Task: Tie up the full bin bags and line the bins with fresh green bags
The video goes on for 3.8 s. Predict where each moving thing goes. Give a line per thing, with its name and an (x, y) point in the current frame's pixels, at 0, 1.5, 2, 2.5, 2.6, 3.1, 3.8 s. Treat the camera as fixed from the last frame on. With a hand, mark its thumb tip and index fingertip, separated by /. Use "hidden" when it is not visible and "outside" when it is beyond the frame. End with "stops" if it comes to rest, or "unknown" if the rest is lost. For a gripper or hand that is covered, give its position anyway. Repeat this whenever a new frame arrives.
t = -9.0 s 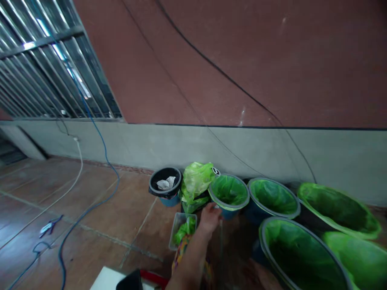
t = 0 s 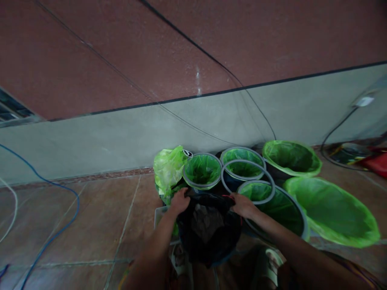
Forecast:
black drawstring bin bag: (209, 226) (208, 225) (207, 226) (206, 226) (208, 226) (223, 231) (224, 234)
left hand: (186, 198)/(187, 189) (176, 223)/(177, 219) unknown

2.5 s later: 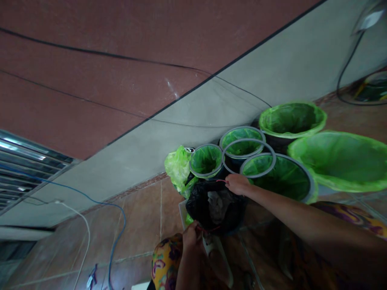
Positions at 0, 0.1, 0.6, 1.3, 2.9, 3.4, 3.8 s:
right hand: (227, 184)/(228, 186) (224, 181)/(226, 184) (211, 171)/(210, 176) (206, 175)/(201, 177) (216, 185)/(212, 185) (216, 184)/(209, 185) unknown

